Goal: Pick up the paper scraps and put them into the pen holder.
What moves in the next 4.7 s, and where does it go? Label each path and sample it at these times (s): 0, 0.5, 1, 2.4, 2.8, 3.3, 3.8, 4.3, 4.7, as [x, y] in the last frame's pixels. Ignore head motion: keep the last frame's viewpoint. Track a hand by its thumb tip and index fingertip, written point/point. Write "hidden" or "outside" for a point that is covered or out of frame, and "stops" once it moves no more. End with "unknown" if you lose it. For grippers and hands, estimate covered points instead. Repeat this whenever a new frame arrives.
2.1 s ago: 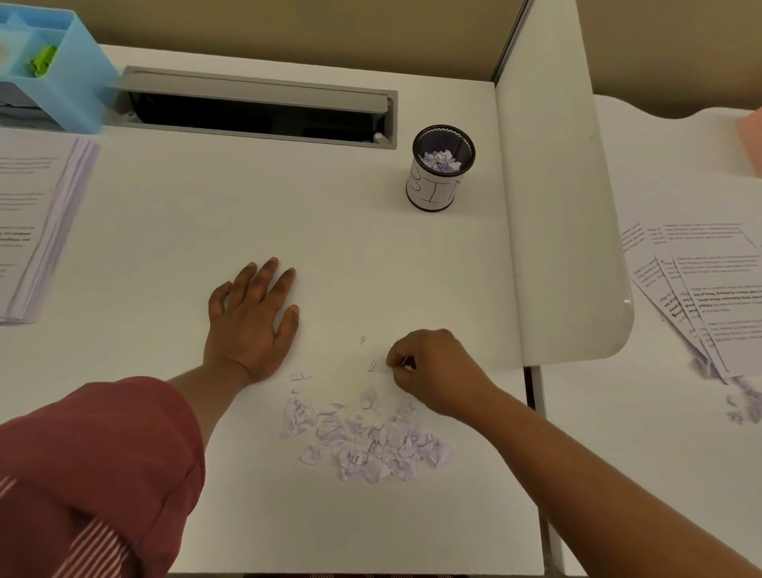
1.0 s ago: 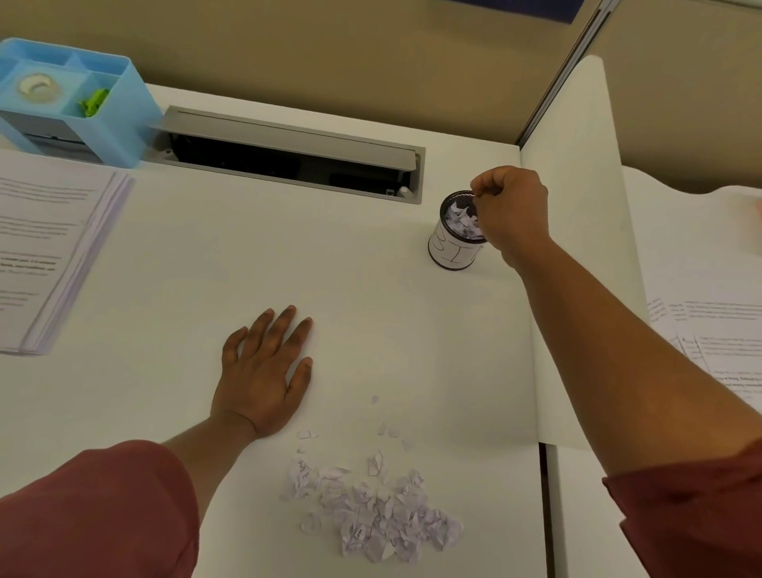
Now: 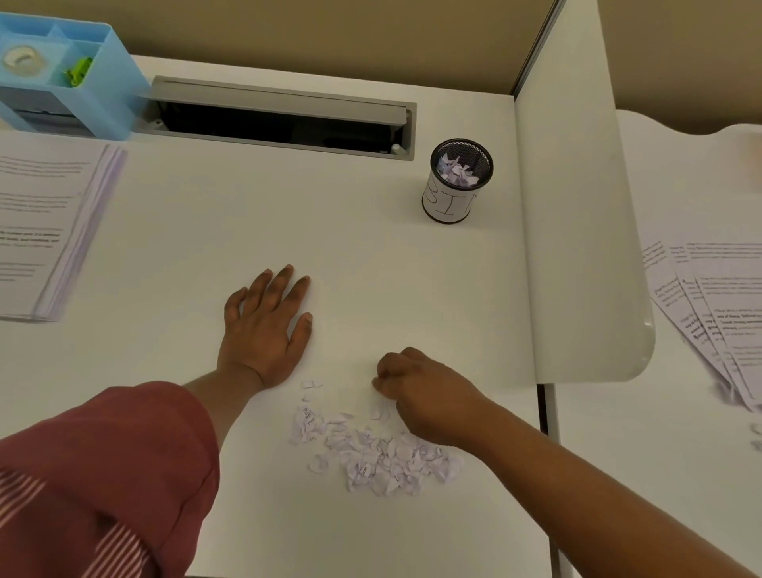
pinch of paper scraps: hidden [389, 394] [366, 404] [464, 144] hidden hidden hidden hidden hidden
pinch of paper scraps: hidden hidden hidden hidden hidden hidden hidden [414, 262] [459, 143]
right hand: [409, 390]/[379, 382] [407, 401]/[397, 400] [412, 441]/[390, 440] [483, 149]/[464, 142] [393, 296]/[375, 290] [300, 446]/[296, 397] [375, 388]/[363, 394] [419, 257]/[407, 252] [469, 140]/[458, 136]

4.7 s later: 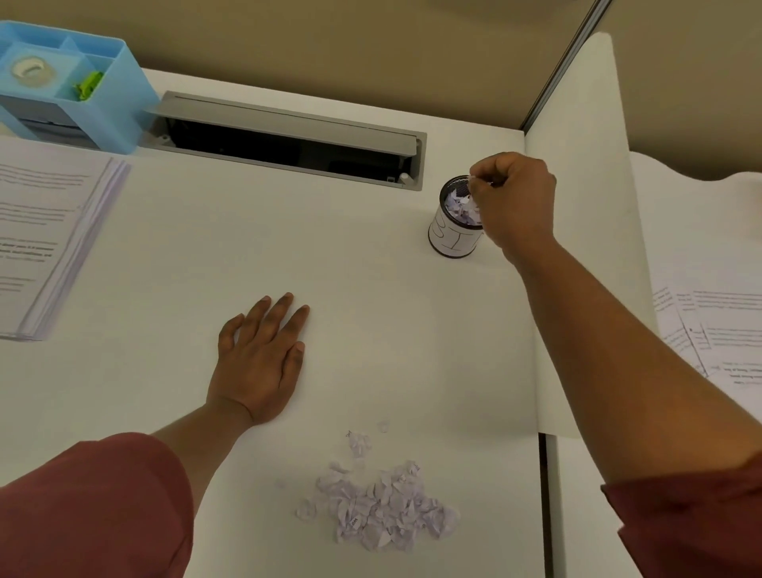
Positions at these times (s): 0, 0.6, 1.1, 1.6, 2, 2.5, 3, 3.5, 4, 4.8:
pinch of paper scraps: hidden hidden hidden [381, 433] [394, 407] [410, 374] [481, 186] hidden hidden hidden
right hand: [481, 181]/[470, 176] [469, 216]/[456, 213] [396, 467]/[392, 415] [389, 437]/[385, 428] [385, 459]/[367, 459] [406, 370]/[398, 370] [492, 188]/[479, 185] [485, 194]/[464, 195] [437, 365]/[425, 350] [459, 401]/[453, 364]

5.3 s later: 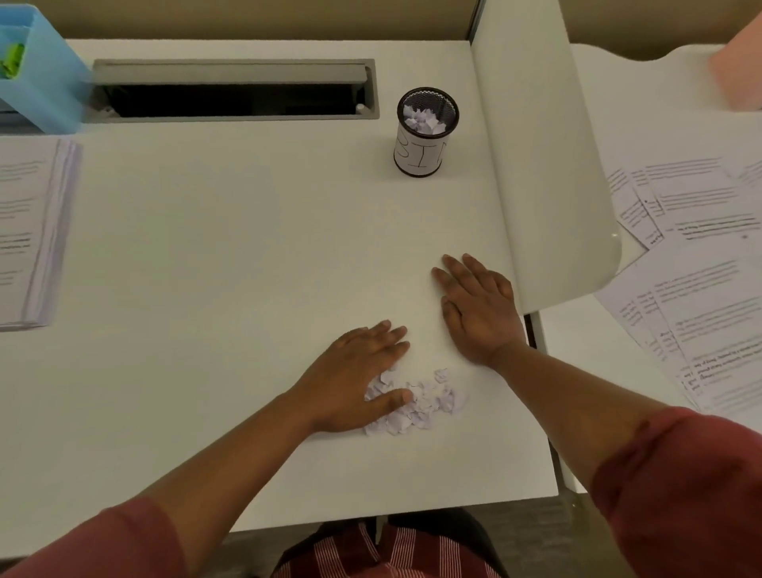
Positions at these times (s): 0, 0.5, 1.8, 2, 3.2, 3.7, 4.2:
pinch of paper scraps: hidden [388, 378] [434, 89] [440, 98] hidden hidden hidden
pinch of paper scraps: hidden hidden hidden hidden [369, 368] [376, 365] [375, 270]
left hand: [407, 393]/[406, 338] [379, 382]/[391, 378] [434, 90]/[437, 91] [438, 94]/[444, 83] [389, 397]/[398, 338] [370, 360]/[379, 364] [373, 261]/[373, 264]

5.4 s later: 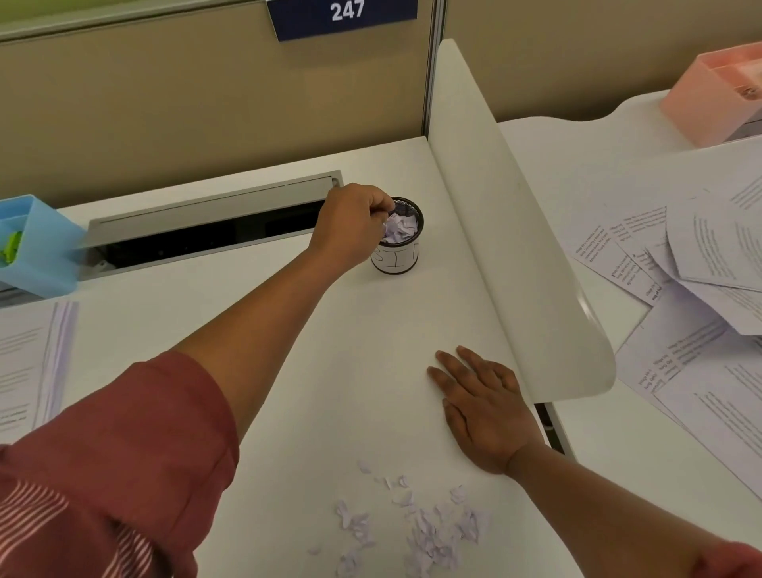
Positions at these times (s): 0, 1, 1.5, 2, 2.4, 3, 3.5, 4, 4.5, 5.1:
pinch of paper scraps: [354, 527] [354, 527] [353, 505] [358, 503] [363, 499] [372, 494] [360, 327] [394, 221] hidden hidden
left hand: [374, 215]/[386, 211] outside/[339, 481] [357, 522]/[349, 483] [352, 529]/[352, 481] [392, 557]/[387, 472] [346, 503]/[363, 502] [359, 330]/[353, 325] [386, 212]/[391, 211] [387, 217]/[398, 210] [408, 308]/[411, 287]

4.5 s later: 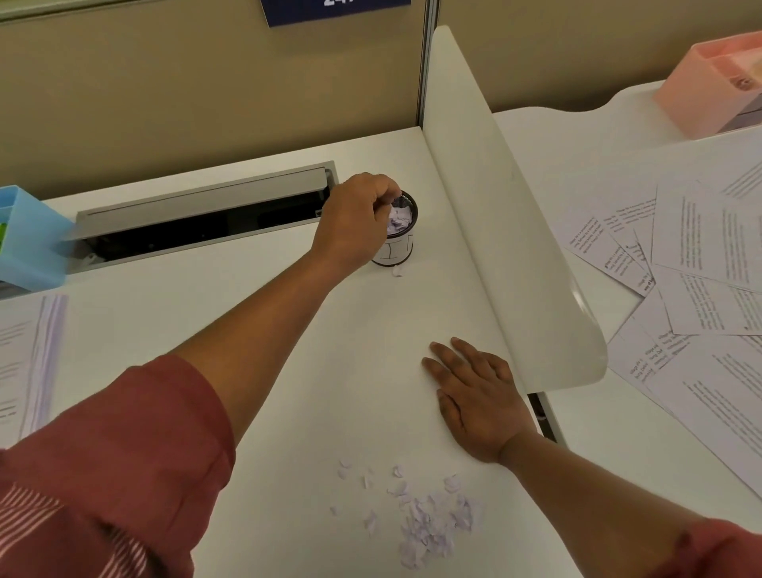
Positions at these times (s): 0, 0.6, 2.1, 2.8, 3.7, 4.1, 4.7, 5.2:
pinch of paper scraps: hidden hidden hidden hidden hidden [358, 483] [365, 468] [320, 411]
left hand: [380, 209]/[392, 202] [402, 300]/[405, 279] [363, 267]/[378, 262] [335, 517]/[351, 458] [384, 498]/[417, 475] [362, 504]/[368, 444] [327, 515]/[357, 486] [336, 411]/[340, 406]

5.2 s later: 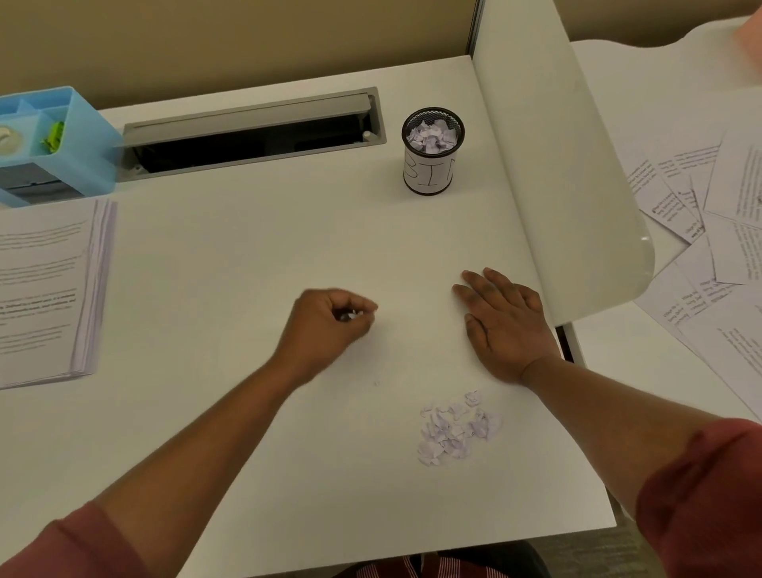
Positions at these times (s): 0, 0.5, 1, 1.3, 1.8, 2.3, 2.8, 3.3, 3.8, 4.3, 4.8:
pinch of paper scraps: [355, 315] [432, 121] [440, 122] hidden hidden hidden hidden hidden hidden hidden hidden
pinch of paper scraps: hidden hidden hidden hidden hidden hidden hidden [478, 419] [462, 405] [462, 364] [437, 158]
left hand: [369, 317]/[375, 310] [424, 119]/[432, 114] [422, 118]/[441, 113] [411, 123]/[422, 109] [332, 303]/[336, 286] [329, 341]/[321, 309] stops
right hand: [473, 316]/[462, 288] [473, 317]/[461, 287] [474, 318]/[463, 289] [474, 316]/[463, 288] [473, 315]/[461, 287] [474, 318]/[462, 294] [402, 388]/[372, 383] [490, 430]/[451, 384] [459, 418]/[434, 383] [453, 359]/[444, 357] [436, 161]/[427, 159]

